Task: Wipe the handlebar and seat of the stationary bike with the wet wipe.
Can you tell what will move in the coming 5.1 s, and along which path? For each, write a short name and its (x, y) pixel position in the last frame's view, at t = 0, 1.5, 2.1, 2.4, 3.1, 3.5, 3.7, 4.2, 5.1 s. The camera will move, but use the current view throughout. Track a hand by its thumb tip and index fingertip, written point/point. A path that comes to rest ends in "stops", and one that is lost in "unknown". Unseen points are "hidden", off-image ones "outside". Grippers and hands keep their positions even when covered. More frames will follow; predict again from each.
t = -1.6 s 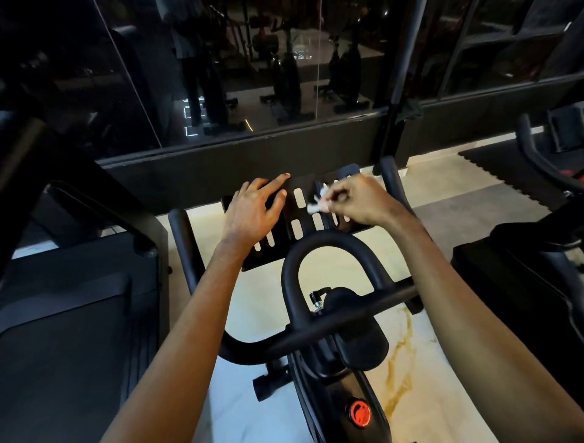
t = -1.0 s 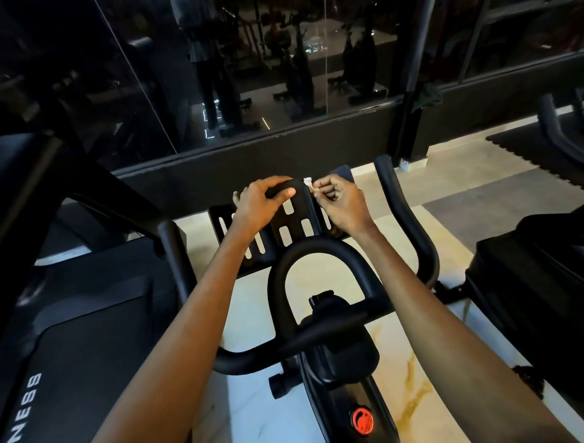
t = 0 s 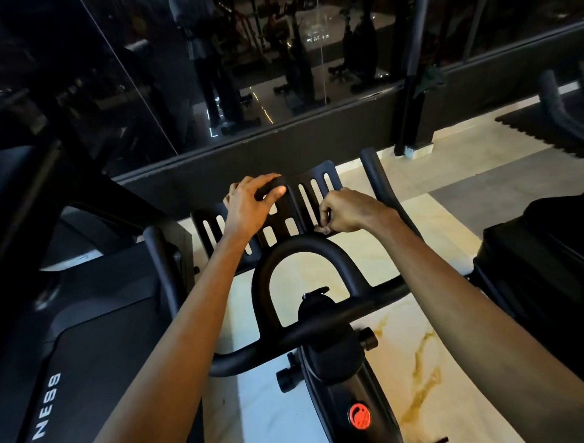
small crumpled white wet wipe: (319, 228) hidden (313, 175) (327, 189) (322, 229) (353, 255) (344, 297) (326, 347) outside
left hand: (279, 186)/(275, 173) (277, 191)/(277, 173) (278, 192)/(275, 172) (282, 194)/(275, 169) (283, 201)/(276, 171) (283, 219)/(287, 195) (287, 260)/(294, 231) (279, 353)/(293, 319) (371, 411)/(389, 377)
right hand: (324, 231)/(328, 230) (325, 232)/(323, 229) (323, 178)/(320, 175) (341, 191)/(334, 189) (328, 233)/(331, 229) (359, 269)/(360, 261) (349, 306)/(341, 296) (334, 361)/(325, 356) outside

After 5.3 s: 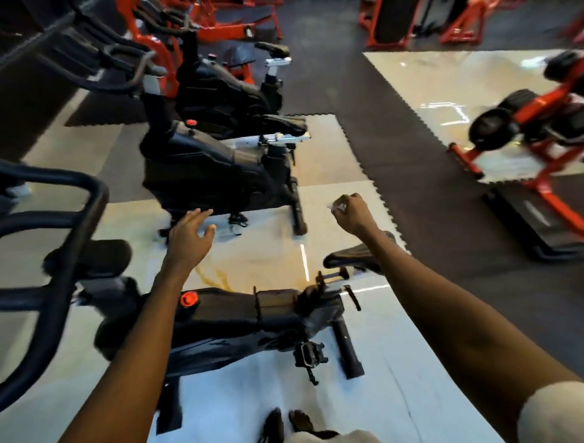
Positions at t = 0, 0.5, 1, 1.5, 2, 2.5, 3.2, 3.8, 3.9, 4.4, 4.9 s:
small crumpled white wet wipe: (339, 207) (388, 243) (358, 248) (349, 248) (333, 250) (365, 258) (387, 250) (391, 269) (385, 260) (343, 247) (328, 252)
left hand: (214, 229)/(212, 216) (306, 246)/(306, 237) (329, 256)/(333, 253) (322, 252)/(327, 252) (309, 243)/(314, 244) (336, 252)/(339, 251) (345, 258)/(351, 243) (347, 258)/(352, 244) (347, 259)/(352, 244) (327, 259)/(328, 257) (315, 252)/(319, 255)
right hand: (338, 213)/(342, 213) (390, 245)/(393, 243) (361, 255)/(358, 254) (349, 255)/(349, 252) (332, 255)/(331, 252) (368, 263)/(366, 260) (383, 254)/(383, 252) (385, 271)/(386, 270) (382, 265)/(384, 263) (349, 248)/(347, 247) (338, 257)/(331, 251)

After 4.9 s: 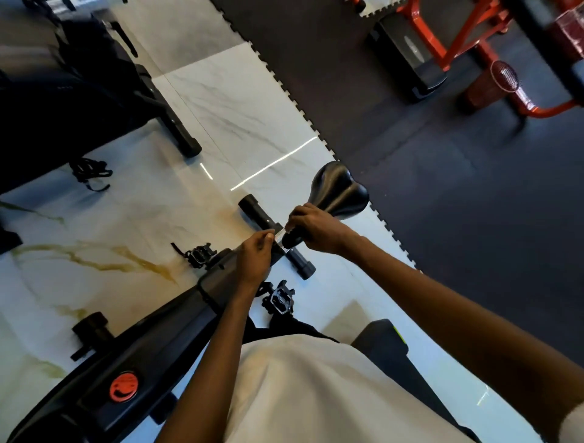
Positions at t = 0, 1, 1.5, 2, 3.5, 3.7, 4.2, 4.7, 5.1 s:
small crumpled white wet wipe: (287, 230) (340, 198) (354, 191) (341, 193) (345, 170) (334, 166) (355, 180) (337, 173) (359, 200)
left hand: (268, 235)/(272, 233) (321, 224)/(305, 209) (321, 217)/(300, 210) (320, 217)/(299, 214) (316, 208)/(287, 214) (332, 211)/(305, 237) (354, 209)/(336, 216) (356, 204)/(340, 215) (362, 221)/(348, 220)
right hand: (302, 233)/(288, 227) (353, 207)/(344, 198) (364, 194)/(359, 190) (352, 196)/(344, 190) (351, 168)/(347, 171) (342, 158)/(334, 164) (356, 172)/(354, 179) (339, 164)/(337, 174) (361, 190)/(353, 202)

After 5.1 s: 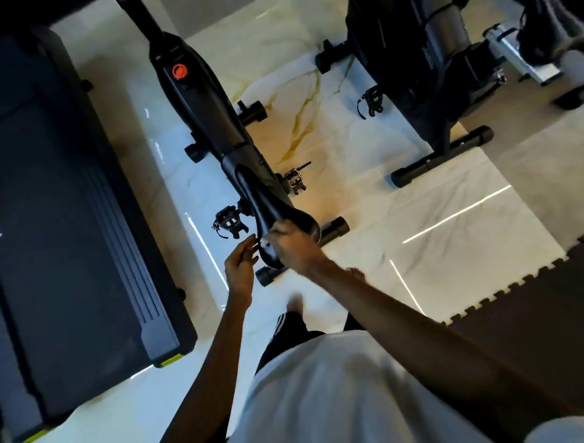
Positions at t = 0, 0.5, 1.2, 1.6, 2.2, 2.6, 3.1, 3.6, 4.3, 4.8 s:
small crumpled white wet wipe: (265, 241) (295, 215) (317, 218) (298, 219) (249, 189) (287, 242) (360, 144) outside outside outside
left hand: (249, 254)/(254, 240) (279, 235)/(260, 232) (277, 236)/(255, 231) (274, 240)/(252, 233) (271, 247)/(254, 239) (269, 250)/(255, 239) (251, 204)/(244, 195) outside outside outside
right hand: (276, 246)/(266, 237) (308, 212)/(298, 213) (327, 222)/(321, 220) (304, 218)/(297, 218) (262, 191)/(253, 192) (303, 242)/(289, 243) (351, 153)/(347, 153) outside outside outside

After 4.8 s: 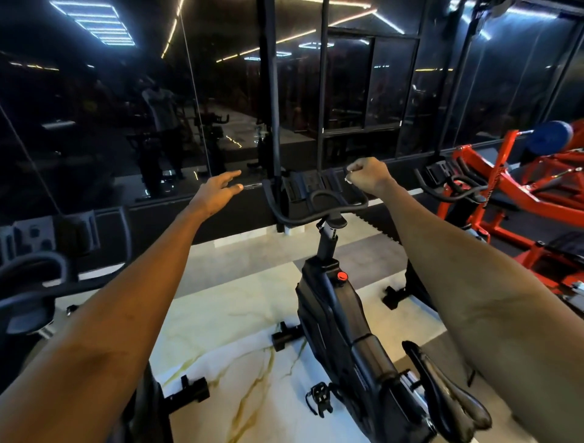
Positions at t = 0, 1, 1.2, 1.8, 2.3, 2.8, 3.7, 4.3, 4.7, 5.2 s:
small crumpled white wet wipe: (349, 177) (315, 204) (308, 213) (301, 218) (309, 215) (303, 215) (290, 218) (300, 217) (294, 216) (288, 213)
left hand: (243, 187)/(242, 173) (275, 203)/(279, 199) (281, 213)/(284, 210) (283, 218)/(284, 214) (283, 220)/(285, 215) (280, 220)/(284, 214) (279, 218)/(285, 213) (279, 218)/(285, 213) (275, 209)/(281, 207) (272, 211)/(279, 205)
right hand: (350, 178)/(349, 176) (317, 206)/(313, 202) (312, 213)/(310, 207) (304, 220)/(302, 218) (309, 217)/(309, 212) (301, 218)/(300, 214) (287, 223)/(291, 217) (296, 222)/(301, 217) (289, 222)/(295, 216) (282, 217)/(287, 213)

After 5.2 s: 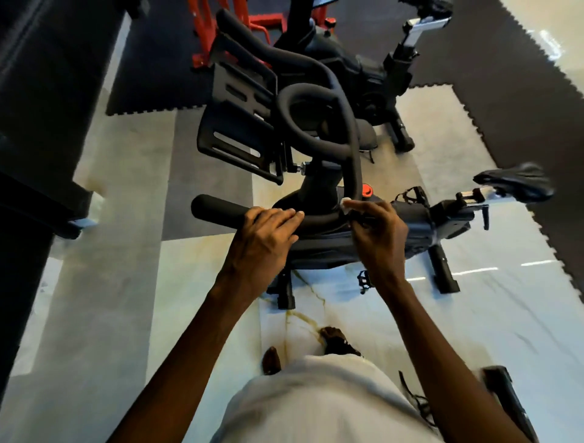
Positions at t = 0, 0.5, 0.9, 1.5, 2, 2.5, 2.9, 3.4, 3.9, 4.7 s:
small crumpled white wet wipe: (346, 204) (322, 216) (313, 214) (315, 215) (277, 223) (233, 213) (209, 208) (240, 229) (296, 227) (349, 212)
left hand: (288, 236)/(293, 212) (250, 235)/(260, 212) (236, 221)/(235, 198) (204, 206)/(227, 199) (194, 202)/(215, 183) (187, 200)/(202, 186) (167, 184)/(179, 178) (189, 206)/(202, 190) (237, 235)/(253, 207) (312, 231)/(312, 211)
right hand: (345, 222)/(344, 206) (325, 231)/(326, 214) (315, 230)/(316, 214) (311, 230)/(318, 215) (281, 234)/(285, 221) (232, 224)/(234, 209) (210, 217)/(208, 199) (243, 235)/(245, 227) (290, 234)/(298, 225) (350, 222)/(353, 209)

